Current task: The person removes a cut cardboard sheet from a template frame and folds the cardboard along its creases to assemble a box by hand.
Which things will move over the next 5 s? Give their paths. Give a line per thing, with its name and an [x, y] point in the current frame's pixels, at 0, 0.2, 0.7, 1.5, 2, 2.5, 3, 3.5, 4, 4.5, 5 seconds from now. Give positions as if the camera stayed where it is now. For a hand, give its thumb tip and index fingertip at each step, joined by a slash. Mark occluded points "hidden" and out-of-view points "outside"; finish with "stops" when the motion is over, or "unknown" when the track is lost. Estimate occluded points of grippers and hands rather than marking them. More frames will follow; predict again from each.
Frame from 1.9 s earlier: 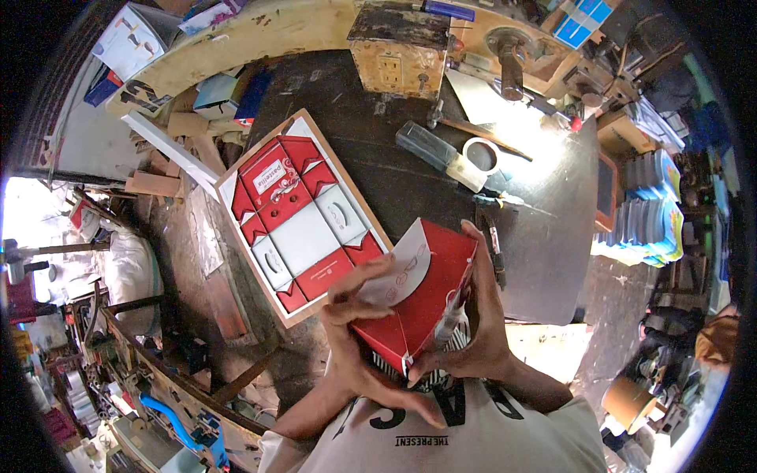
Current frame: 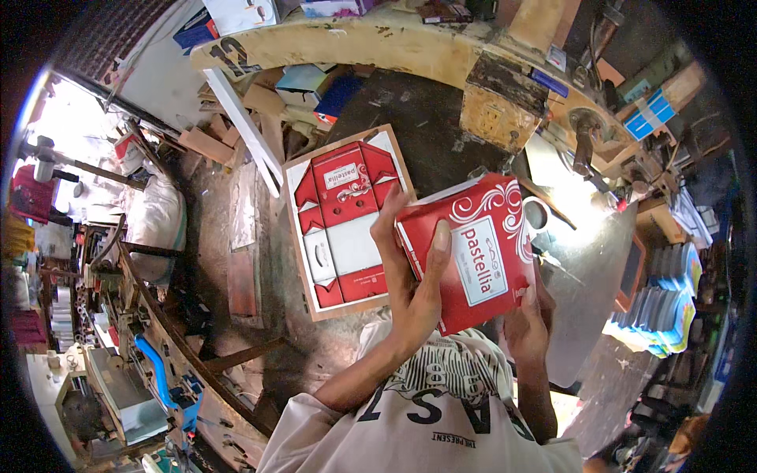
red Pastellia cardboard box: [467, 254] [473, 262] [477, 346] [479, 350] [454, 256] [477, 268] [467, 280] [464, 279] [468, 279] [461, 274] [471, 277]
left hand: [444, 231]/[401, 192] [466, 258]/[436, 221] [478, 344]/[474, 300] [475, 341]/[467, 292] [415, 235]/[403, 220] [441, 361]/[440, 205] [434, 359]/[423, 203] [434, 359]/[412, 214] [433, 355]/[405, 210] [453, 351]/[424, 259] [432, 339]/[415, 248]
right hand: [530, 285]/[519, 253] [529, 300]/[538, 260] [483, 330]/[489, 308] [481, 329]/[474, 305] [510, 340]/[556, 259] [498, 339]/[527, 248] [500, 345]/[525, 267] [495, 352]/[526, 262] [492, 352]/[550, 228] [501, 353]/[536, 230] [490, 356]/[548, 231]

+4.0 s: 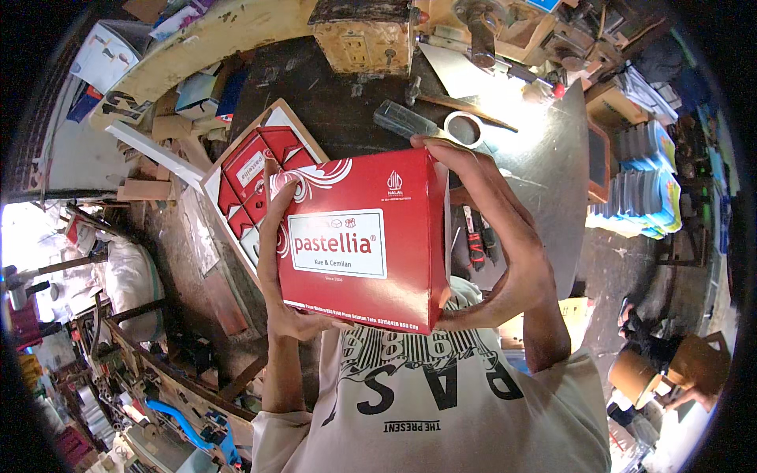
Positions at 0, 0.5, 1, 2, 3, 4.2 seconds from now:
red Pastellia cardboard box: [358, 240] [354, 235] [368, 234] [368, 228] [396, 232] [409, 258]
left hand: [359, 334]/[277, 190] [386, 320]/[309, 234] [352, 317]/[316, 219] [382, 315]/[315, 224] [383, 338]/[367, 301] [365, 252]/[348, 215]
right hand: [428, 310]/[432, 141] [443, 307]/[430, 149] [422, 319]/[436, 146] [434, 315]/[459, 138] [451, 291]/[464, 144] [453, 294]/[462, 203]

